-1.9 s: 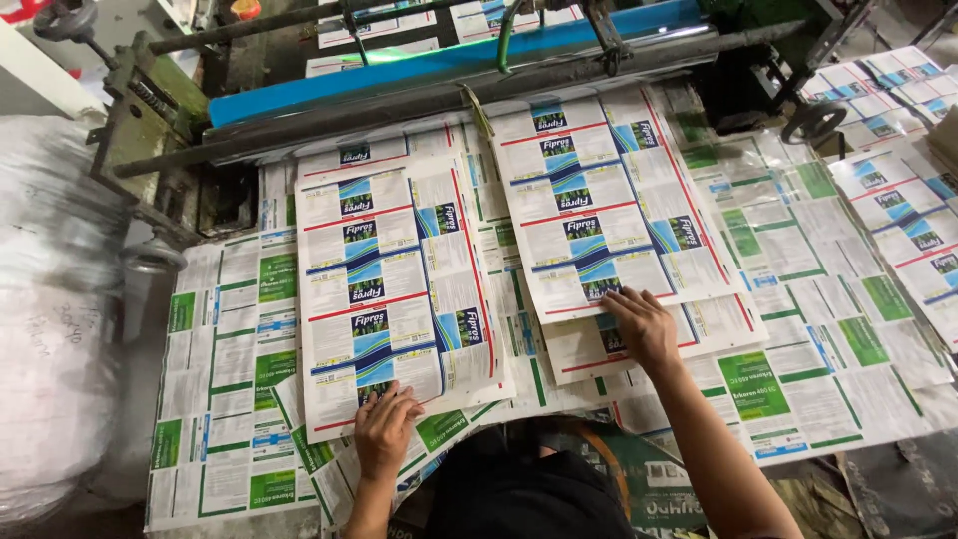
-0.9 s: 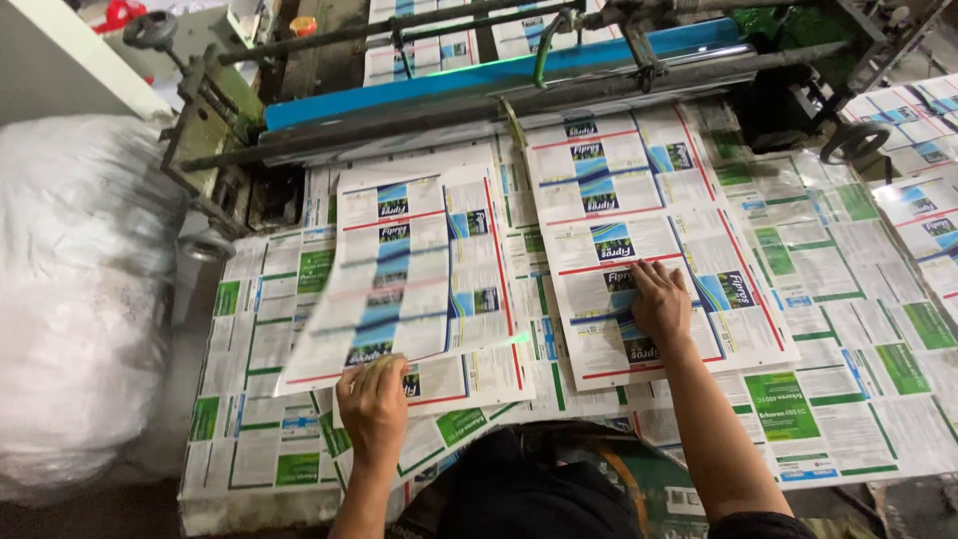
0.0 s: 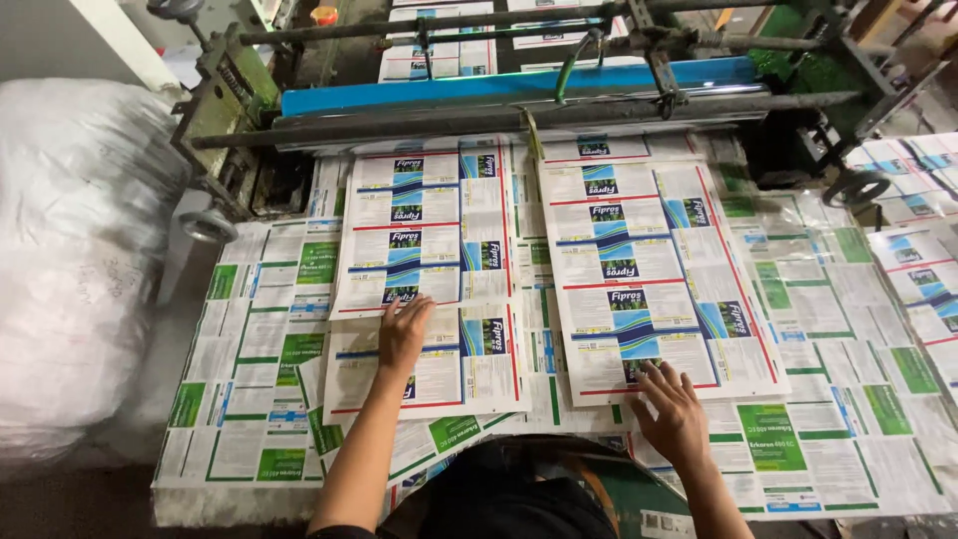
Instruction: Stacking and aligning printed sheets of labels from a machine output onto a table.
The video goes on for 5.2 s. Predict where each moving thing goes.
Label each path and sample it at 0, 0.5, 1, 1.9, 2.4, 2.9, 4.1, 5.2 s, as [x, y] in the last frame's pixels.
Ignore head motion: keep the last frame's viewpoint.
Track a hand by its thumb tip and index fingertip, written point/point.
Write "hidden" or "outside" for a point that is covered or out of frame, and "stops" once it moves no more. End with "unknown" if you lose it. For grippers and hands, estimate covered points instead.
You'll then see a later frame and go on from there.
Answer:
printed label sheet: [428, 217] [431, 186] [431, 186] hidden hidden hidden hidden hidden
printed label sheet: [651, 274] [651, 274] [649, 264] [654, 236] [660, 207] [654, 155] [654, 155] hidden
printed label sheet: [425, 362] [425, 362] [425, 362] [425, 362] [425, 362] [443, 278] [427, 214] [443, 158]
printed label sheet: hidden hidden hidden [697, 336] [697, 336] [697, 336] [697, 336] [713, 216]
left hand: [423, 314]/[431, 302] [439, 349]/[439, 337] [441, 413]/[437, 387] [438, 402]/[428, 398] [437, 401]/[428, 397] [429, 393]/[423, 394] [417, 306]/[427, 297] [428, 404]/[428, 382]
right hand: [633, 399]/[638, 375] [632, 400]/[629, 380] [665, 365]/[653, 364] [646, 360]/[626, 347] [636, 322]/[616, 308] [639, 320]/[631, 288] [627, 360]/[628, 340] [663, 341]/[652, 340]

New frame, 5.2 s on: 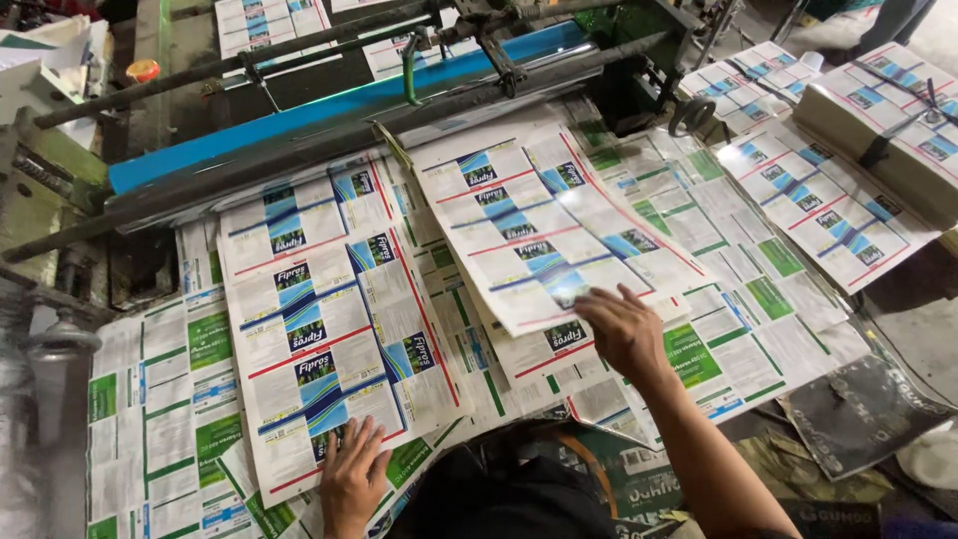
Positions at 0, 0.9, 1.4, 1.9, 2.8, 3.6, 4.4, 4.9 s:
printed label sheet: [546, 222] [515, 222] [521, 211] [471, 181] [471, 181] hidden hidden hidden
printed label sheet: [344, 356] [344, 356] [344, 356] [320, 340] [312, 285] [286, 232] [286, 232] hidden
printed label sheet: hidden [589, 340] [589, 340] [589, 340] [589, 340] [589, 340] [518, 260] [507, 221]
left hand: [388, 451]/[380, 428] [396, 458]/[385, 437] [397, 461]/[387, 437] [333, 432]/[341, 425] [341, 369]/[351, 355] [391, 443]/[384, 424] [389, 441]/[382, 446] [386, 444]/[379, 449]
right hand: [583, 308]/[574, 310] [558, 311]/[536, 300] [549, 292]/[525, 265] [545, 281]/[537, 264] [544, 277]/[537, 267] [582, 375]/[560, 325] [591, 332]/[568, 339] [558, 294]/[540, 289]

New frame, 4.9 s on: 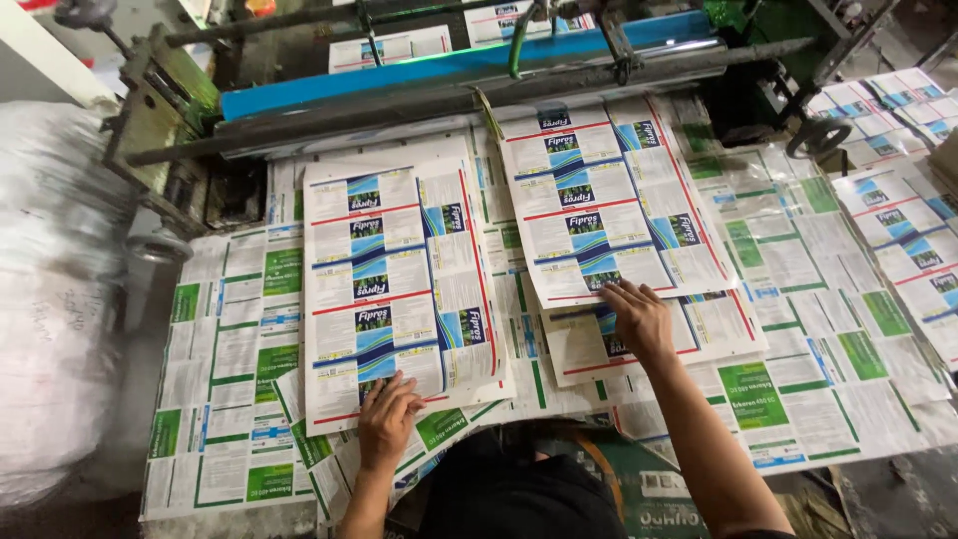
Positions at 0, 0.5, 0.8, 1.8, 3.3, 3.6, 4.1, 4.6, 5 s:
printed label sheet: [611, 195] [610, 172] [587, 149] [587, 149] hidden hidden hidden hidden hidden
printed label sheet: [400, 292] [400, 291] [375, 286] [391, 219] [384, 148] hidden hidden hidden hidden
printed label sheet: [656, 332] [656, 332] [656, 332] [656, 332] [611, 222] [606, 200] [600, 172] [587, 145] [587, 145]
left hand: [420, 398]/[414, 401] [416, 397]/[413, 402] [385, 384]/[392, 381] [400, 310]/[411, 303] [426, 403]/[421, 395] [424, 406]/[421, 390] [416, 409]/[419, 391] [390, 387]/[395, 374] [402, 390]/[415, 376]
right hand: [620, 298]/[602, 289] [617, 284]/[606, 252] [615, 280]/[610, 258] [611, 281]/[606, 264] [626, 334]/[605, 327] [613, 306]/[594, 292] [602, 282]/[586, 257] [605, 274]/[591, 259] [604, 276]/[593, 261]

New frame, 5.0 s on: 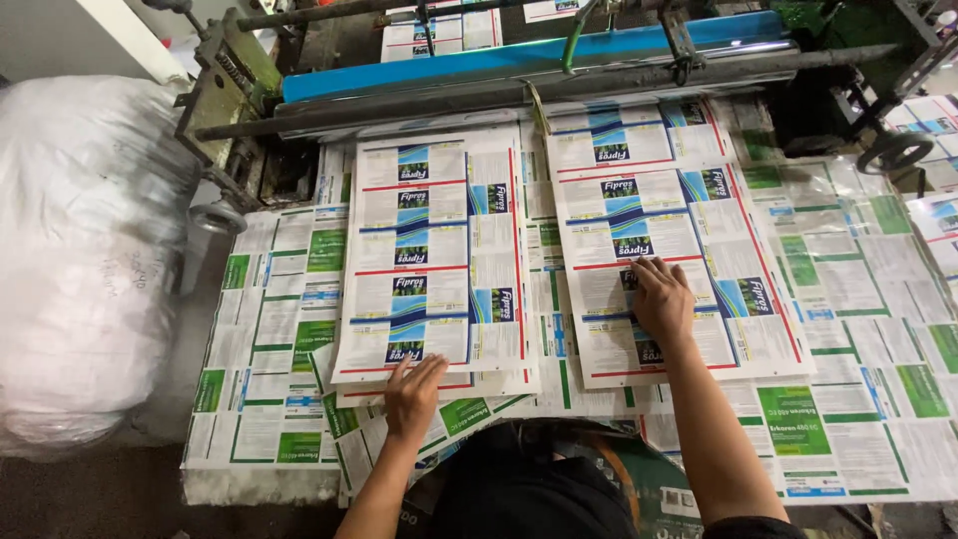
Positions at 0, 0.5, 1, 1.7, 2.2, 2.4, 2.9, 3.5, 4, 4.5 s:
printed label sheet: [434, 255] [436, 223] [455, 165] [455, 165] [455, 165] hidden hidden hidden hidden hidden
printed label sheet: [674, 269] [674, 269] [674, 269] [691, 233] [664, 211] [665, 194] [661, 168] [647, 132] [647, 132] hidden
printed label sheet: hidden [445, 280] [445, 280] [445, 280] [445, 280] [445, 280] [445, 280] [438, 261] [438, 221] [439, 157]
left hand: [430, 371]/[443, 359] [434, 316]/[441, 305] [449, 348]/[448, 332] [439, 393]/[440, 373] [439, 384]/[438, 387] [440, 385]/[438, 386] [438, 394]/[438, 388] [432, 378]/[444, 368] [425, 316]/[440, 310] [452, 345]/[449, 333]
right hand: [643, 279]/[634, 262] [636, 288]/[630, 274] [657, 354]/[661, 330] [693, 346]/[671, 327] [660, 334]/[643, 313] [651, 305]/[636, 285] [648, 287]/[638, 256] [649, 280]/[642, 259] [650, 281]/[640, 264] [646, 357]/[643, 327]

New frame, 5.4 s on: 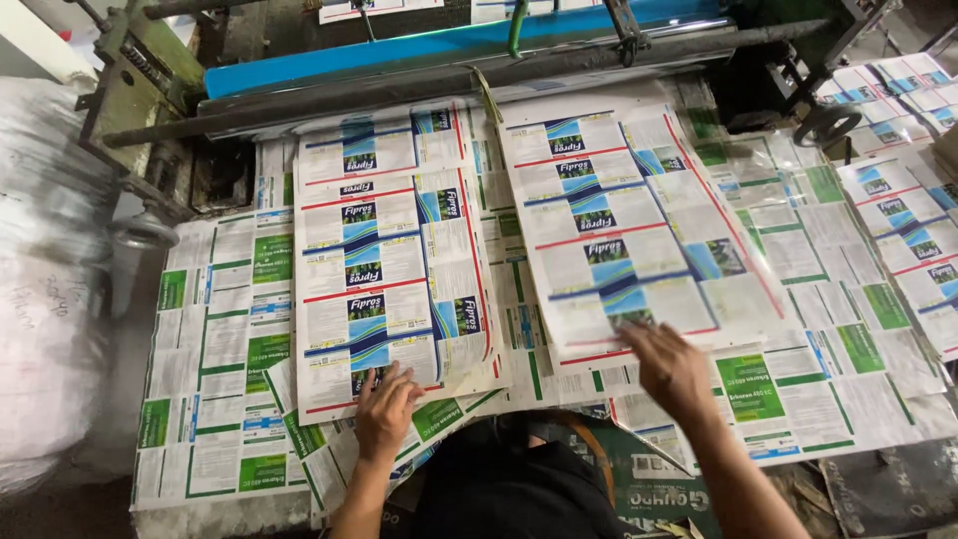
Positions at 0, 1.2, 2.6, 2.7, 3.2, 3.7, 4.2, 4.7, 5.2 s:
printed label sheet: [629, 232] [607, 160] [577, 101] hidden hidden hidden hidden hidden hidden
printed label sheet: [392, 287] [393, 280] [381, 182] [381, 182] [381, 182] hidden hidden hidden hidden
printed label sheet: hidden [623, 237] [623, 237] [623, 237] [611, 232] [609, 213] [593, 243] [594, 210] [593, 126]
left hand: [420, 390]/[415, 389] [416, 386]/[413, 390] [422, 324]/[423, 312] [424, 361]/[421, 351] [437, 401]/[425, 383] [418, 390]/[410, 373] [414, 385]/[409, 371] [417, 385]/[414, 373] [417, 392]/[413, 378]
right hand: [651, 339]/[623, 331] [610, 267]/[591, 239] [618, 371]/[616, 330] [621, 371]/[614, 330] [635, 352]/[626, 345] [663, 331]/[654, 309] [647, 301]/[640, 305] [624, 319]/[606, 303] [602, 274]/[592, 252]

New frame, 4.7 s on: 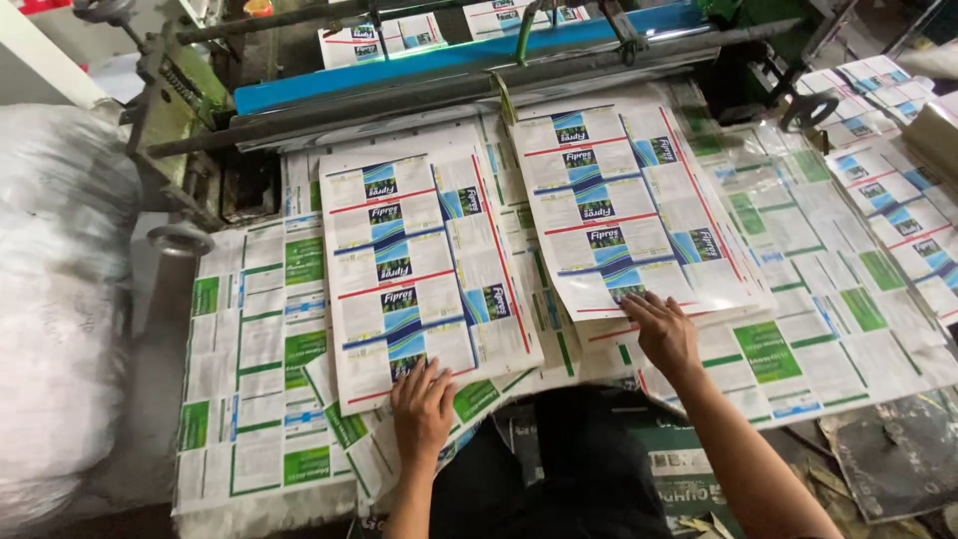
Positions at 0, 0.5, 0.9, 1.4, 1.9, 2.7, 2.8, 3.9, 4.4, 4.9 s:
printed label sheet: [621, 207] [620, 133] [603, 118] [613, 148] [613, 148] hidden hidden hidden hidden hidden
printed label sheet: [422, 269] [422, 269] [422, 269] [434, 276] [419, 257] [411, 195] [411, 195] [411, 195] hidden hidden
printed label sheet: hidden [660, 245] [660, 245] [660, 245] [660, 245] [660, 245] [660, 245] [632, 190] [620, 170] [611, 144]
printed label sheet: hidden hidden hidden hidden hidden [432, 333] [432, 333] [432, 333] [432, 333] [422, 268]
left hand: [451, 384]/[447, 372] [447, 392]/[443, 380] [453, 403]/[447, 389] [446, 381]/[454, 370] [429, 364]/[435, 355] [442, 322]/[437, 311] [457, 361]/[448, 346] [447, 388]/[441, 388] [446, 392]/[445, 386] [430, 366]/[435, 361]
right hand: [642, 313]/[624, 300] [618, 274]/[607, 254] [613, 262]/[600, 238] [636, 270]/[634, 250] [648, 343]/[649, 320] [639, 361]/[639, 328] [641, 356]/[637, 334] [644, 298]/[630, 291] [630, 264]/[612, 248] [631, 256]/[626, 240]

